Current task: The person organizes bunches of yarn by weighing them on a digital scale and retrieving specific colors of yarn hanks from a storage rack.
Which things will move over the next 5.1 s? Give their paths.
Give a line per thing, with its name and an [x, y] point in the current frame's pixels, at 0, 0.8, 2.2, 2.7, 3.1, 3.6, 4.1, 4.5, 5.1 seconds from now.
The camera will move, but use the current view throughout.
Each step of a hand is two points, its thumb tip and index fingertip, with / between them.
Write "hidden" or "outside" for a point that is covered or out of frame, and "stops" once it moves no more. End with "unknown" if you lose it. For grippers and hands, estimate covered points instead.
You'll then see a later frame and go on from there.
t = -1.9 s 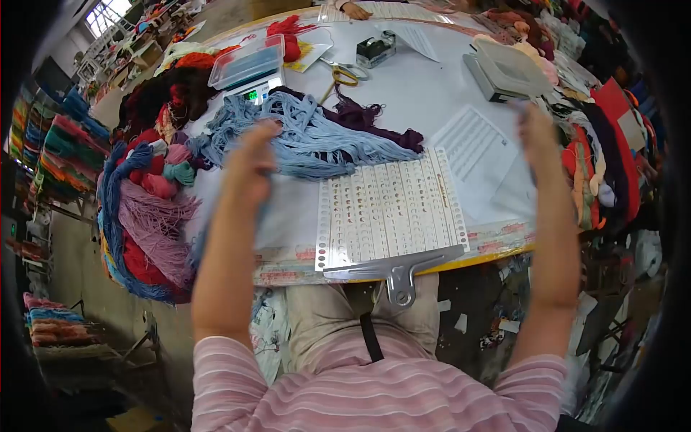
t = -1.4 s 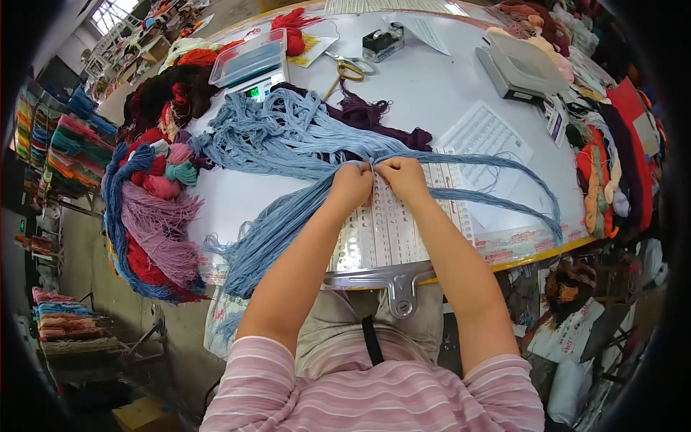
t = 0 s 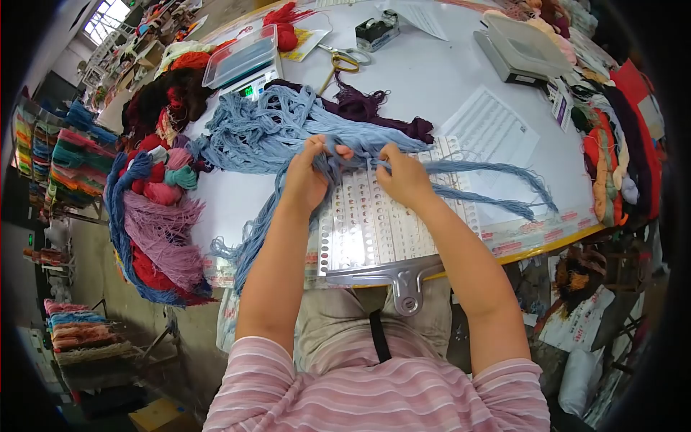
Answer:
light blue yarn bunch: [275, 205] [310, 212] [206, 182] [264, 229] [250, 230] [194, 236] [256, 215] [292, 212] [304, 198]
light blue yarn strand: [453, 178] [419, 171] [285, 146] hidden hidden hidden hidden hidden hidden
light blue yarn strand: hidden hidden hidden hidden hidden [518, 178] [519, 163] [486, 154] [495, 153]
left hand: [322, 144]/[329, 142] [350, 165]/[349, 139] [167, 95]/[166, 85] [188, 163]/[257, 123] [191, 200]/[234, 146] [107, 218]/[108, 224] [361, 160]/[364, 160] [383, 164]/[387, 172] [389, 162]/[386, 172]
right hand: [383, 169]/[385, 156] [384, 167]/[387, 159] [381, 168]/[381, 155] [290, 208]/[293, 166] [280, 221]/[288, 210] [642, 146]/[634, 136] [431, 136]/[424, 144] [392, 157]/[392, 161] [399, 163]/[395, 162]

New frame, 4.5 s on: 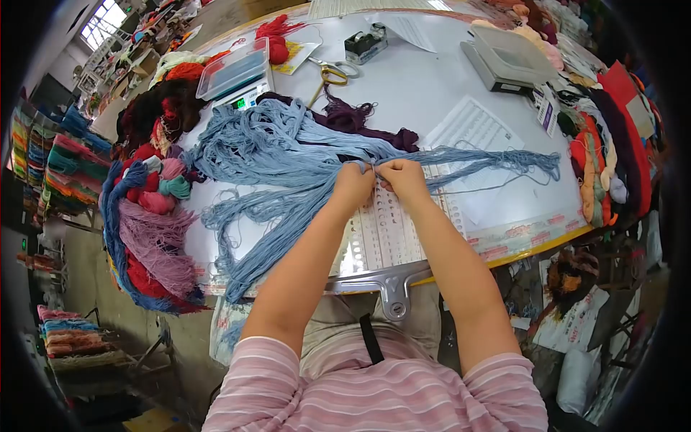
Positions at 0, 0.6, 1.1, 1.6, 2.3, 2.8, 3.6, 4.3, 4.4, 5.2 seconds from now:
light blue yarn bunch: [283, 221] [294, 208] [262, 204] [274, 213] [283, 212] [270, 225] [203, 205] [242, 232] [241, 231] [150, 203]
light blue yarn strand: [470, 162] [479, 160] [447, 174] [437, 171] [328, 170] [324, 182] [290, 168] hidden hidden hidden
left hand: [370, 174]/[373, 182] [375, 172]/[373, 182] [317, 149]/[316, 156] [356, 164]/[351, 146] [260, 164]/[263, 155] [251, 186]/[256, 188] [170, 122]/[169, 115] [191, 194]/[248, 157] [200, 197]/[253, 165] [82, 170]/[83, 183]
right hand: [378, 167]/[378, 171] [385, 173]/[381, 172] [380, 181]/[380, 170] [389, 173]/[387, 154] [384, 173]/[388, 166] [391, 157]/[390, 153] [379, 178]/[380, 163] [271, 204]/[275, 203] [274, 187]/[273, 195] unknown

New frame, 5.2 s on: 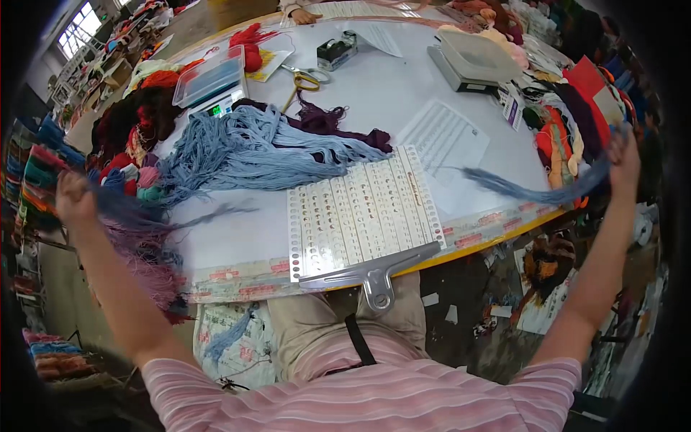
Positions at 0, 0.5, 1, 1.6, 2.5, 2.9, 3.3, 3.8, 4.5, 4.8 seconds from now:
light blue yarn bunch: [130, 211] [260, 204] [261, 199] [257, 203] [264, 193] [265, 190] [236, 205] [225, 206] [197, 175] [268, 189]
light blue yarn strand: [556, 194] [462, 173] [461, 173] [452, 173] [433, 175] [416, 174] [311, 179] [302, 180] [276, 169] hidden
left hand: [62, 175]/[63, 189] [355, 178]/[354, 175] [358, 169]/[358, 177] [357, 170]/[350, 176] [364, 171]/[362, 149] [356, 168]/[353, 142] [237, 190]/[241, 192] [231, 186]/[234, 190] [169, 118]/[169, 108] [242, 155]/[263, 113]
right hand: [626, 125]/[616, 118] [368, 162]/[368, 169] [364, 165]/[366, 169] [369, 173]/[368, 166] [376, 168]/[373, 150] [368, 172]/[369, 163] [375, 159]/[375, 157] [372, 156]/[372, 155] [368, 166]/[367, 159] [303, 182]/[311, 159]

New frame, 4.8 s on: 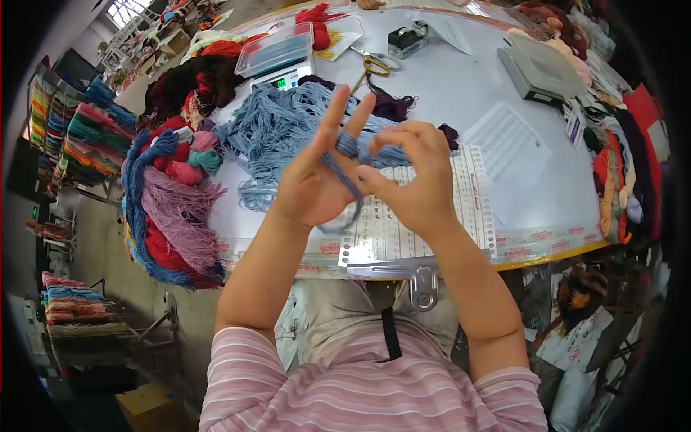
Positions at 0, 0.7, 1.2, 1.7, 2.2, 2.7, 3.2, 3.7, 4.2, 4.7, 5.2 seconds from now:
light blue yarn bunch: [340, 167] [320, 194] [215, 195] [306, 176] [311, 175] [303, 176] [309, 173] [316, 172] [313, 173] [278, 180] [266, 179]
light blue yarn strand: hidden [384, 186] [589, 214] [531, 178] [528, 176] [522, 176] [509, 184] [513, 176] [433, 154] [392, 157] [384, 158]
left hand: [319, 128]/[343, 89] [285, 155]/[313, 122] [140, 134]/[139, 140] [433, 165]/[434, 163] [439, 162]/[441, 169] [431, 158]/[430, 164] [397, 125]/[404, 132] [448, 164]/[446, 126] [407, 143]/[405, 122] [310, 145]/[315, 142] [304, 152]/[306, 155]
right hand: [377, 166]/[389, 144] [416, 150]/[413, 169] unknown

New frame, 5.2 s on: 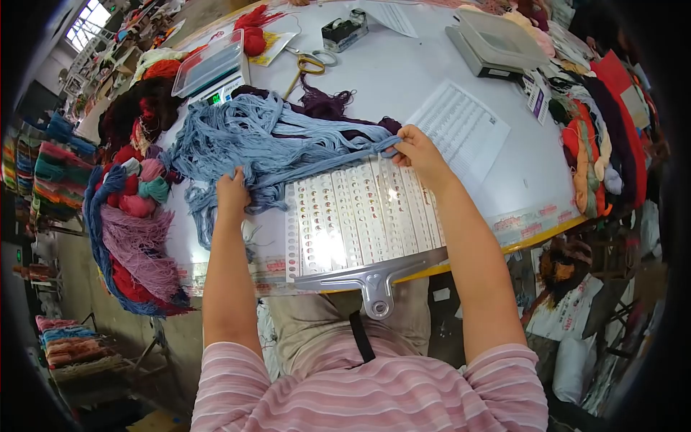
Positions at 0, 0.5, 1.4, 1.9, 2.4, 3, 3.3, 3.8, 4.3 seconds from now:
light blue yarn bunch: [207, 203] [205, 203] [270, 253] [204, 222] [248, 207] [252, 203] [248, 202] [240, 202] [249, 201]
light blue yarn strand: [318, 165] [280, 164] hidden hidden hidden hidden hidden hidden hidden
light blue yarn strand: hidden hidden [334, 186] [585, 174] [480, 144] [482, 144] [479, 145] [453, 166] [454, 161]
left hand: [240, 169]/[242, 172] [172, 147]/[178, 139] [213, 165]/[250, 134] [132, 160]/[134, 145] [385, 161]/[388, 159] [389, 158]/[384, 166] [373, 149]/[365, 154] [336, 134]/[342, 126] [396, 161]/[395, 122]
right hand: [396, 144]/[398, 142] [385, 162]/[386, 150] [391, 147]/[381, 167] [612, 121]/[597, 113] [395, 154]/[394, 161] [401, 161]/[397, 157] [398, 169]/[403, 150] [398, 161]/[401, 148] [402, 162]/[398, 147]

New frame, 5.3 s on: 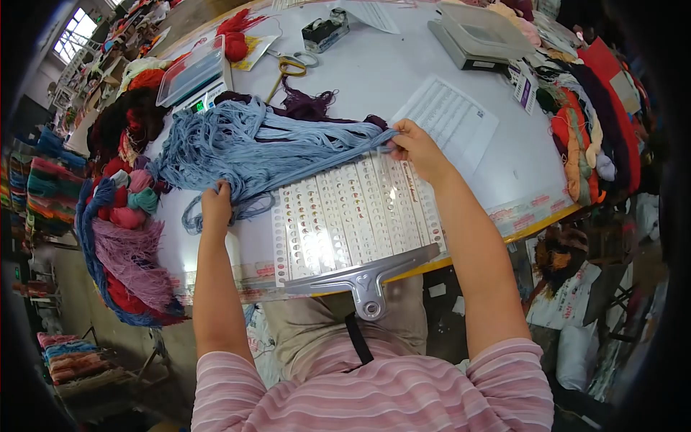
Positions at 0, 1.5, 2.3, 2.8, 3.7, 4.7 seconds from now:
light blue yarn bunch: [221, 207] [234, 203] [246, 201] [244, 199] [219, 173] hidden
left hand: [225, 180]/[228, 189] [373, 141]/[374, 131] [377, 146]/[374, 141] [373, 143]/[366, 140] [151, 114]/[149, 127] unknown
right hand: [393, 136]/[392, 133] [404, 162]/[401, 152] [405, 150]/[401, 140] [404, 151]/[402, 140] [375, 159]/[392, 134] unknown

